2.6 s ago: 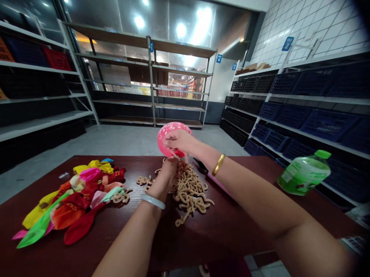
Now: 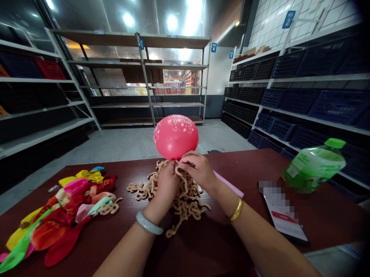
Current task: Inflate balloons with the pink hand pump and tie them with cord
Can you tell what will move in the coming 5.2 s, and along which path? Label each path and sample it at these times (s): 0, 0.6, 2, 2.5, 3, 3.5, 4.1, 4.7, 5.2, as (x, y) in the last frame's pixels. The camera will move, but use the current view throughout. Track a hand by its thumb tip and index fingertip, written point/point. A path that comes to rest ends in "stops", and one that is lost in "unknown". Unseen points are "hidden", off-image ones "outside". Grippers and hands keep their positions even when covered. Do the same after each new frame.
short beige cord piece: (178, 170) (179, 166) (180, 167) (180, 167) (181, 166) (179, 163) (182, 167) (183, 165) (181, 162)
right hand: (180, 163)/(179, 166) (182, 162)/(182, 165) (179, 165)/(180, 163) (178, 166)/(181, 165) (183, 165)/(183, 164) (184, 161)/(182, 163) (186, 161)/(183, 160) (193, 157)/(191, 157) (190, 153)/(186, 156)

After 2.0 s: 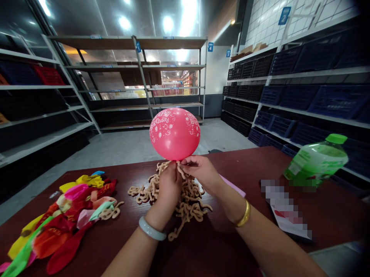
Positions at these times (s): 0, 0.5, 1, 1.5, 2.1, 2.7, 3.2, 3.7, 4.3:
pink Happy Birthday balloon: (175, 134) (174, 135) (176, 137) (178, 134) (181, 139) (181, 138) (173, 136) (169, 137) (179, 136)
left hand: (178, 167)/(181, 169) (177, 170)/(181, 170) (177, 171)/(179, 170) (178, 163)/(181, 168) (185, 164)/(187, 167) (185, 163)/(184, 167) (183, 160)/(182, 163) (188, 163)/(186, 168) (202, 172)/(198, 182)
right hand: (179, 167)/(180, 166) (178, 168)/(181, 167) (183, 167)/(183, 166) (184, 163)/(181, 165) (186, 163)/(183, 161) (193, 158)/(191, 159) (190, 155)/(186, 158) (188, 160)/(186, 162) (202, 152)/(198, 155)

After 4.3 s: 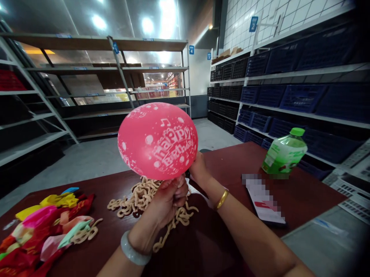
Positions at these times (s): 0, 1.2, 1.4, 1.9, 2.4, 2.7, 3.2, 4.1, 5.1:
pink Happy Birthday balloon: (158, 142) (141, 132) (140, 131) hidden hidden hidden hidden hidden hidden
red Hello Kitty balloon: (86, 204) (86, 204) (86, 204) (82, 211) (96, 189) (125, 163) (167, 167) (141, 169) (144, 169)
pink hand pump with black nozzle: (208, 185) (208, 185) (208, 185) (208, 185) (208, 185) (208, 185) (208, 185) (178, 186) (181, 183)
left hand: (182, 176)/(179, 187) (154, 170)/(154, 175) (151, 171)/(150, 176) unknown

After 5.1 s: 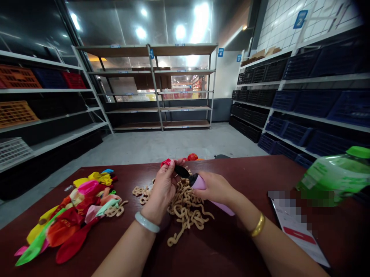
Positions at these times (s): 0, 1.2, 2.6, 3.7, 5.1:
red Hello Kitty balloon: (166, 164) (110, 156) (118, 158) (113, 158) (118, 155)
pink hand pump with black nozzle: (202, 185) (187, 179) (197, 180) stops
left hand: (176, 161)/(177, 161) (134, 154)/(137, 158) (147, 157)/(149, 161) (146, 155)/(146, 160) (156, 159)/(156, 163)
right hand: (195, 191)/(194, 178) (195, 192)/(196, 178) (198, 189)/(202, 181) (201, 189)/(203, 179) (198, 190)/(201, 182)

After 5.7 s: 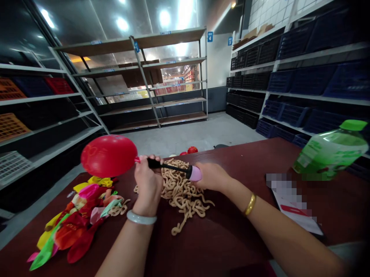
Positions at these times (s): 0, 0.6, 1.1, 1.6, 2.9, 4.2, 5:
red Hello Kitty balloon: (109, 156) (134, 159) (112, 157) (131, 162) (135, 164) (125, 174) (136, 153)
left hand: (147, 154)/(146, 158) (166, 158)/(165, 162) (146, 154)/(147, 158) (163, 160)/(165, 164) (171, 160)/(172, 164) (165, 158)/(166, 162) (173, 160)/(174, 164)

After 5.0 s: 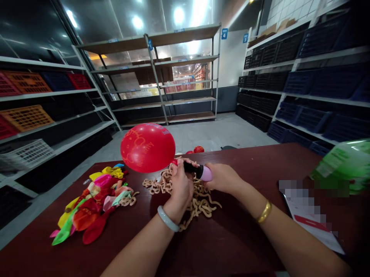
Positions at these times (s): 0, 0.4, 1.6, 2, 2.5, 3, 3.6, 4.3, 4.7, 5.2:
red Hello Kitty balloon: (148, 148) (128, 161) (117, 157) (121, 170) (140, 157) (114, 157) (146, 158) (140, 152) (120, 151) (166, 126)
pink hand pump with black nozzle: (204, 173) (202, 173) (206, 170) (208, 170) (201, 172) (206, 172) (202, 174) (201, 175) (214, 165) (228, 169)
left hand: (183, 158)/(183, 162) (167, 153)/(167, 158) (160, 151)/(157, 156) (160, 151)/(159, 155) (178, 156)/(179, 160) (152, 152)/(151, 156) (182, 160)/(186, 163) (177, 158)/(179, 159) (160, 151)/(162, 155) (162, 153)/(163, 161)
right hand: (204, 182)/(206, 173) (204, 182)/(206, 173) (205, 175)/(209, 169) (207, 176)/(211, 169) (201, 178)/(205, 172) (208, 178)/(213, 172) (203, 182)/(203, 170) (201, 180)/(194, 165) (212, 170)/(208, 158) (222, 171)/(224, 161)

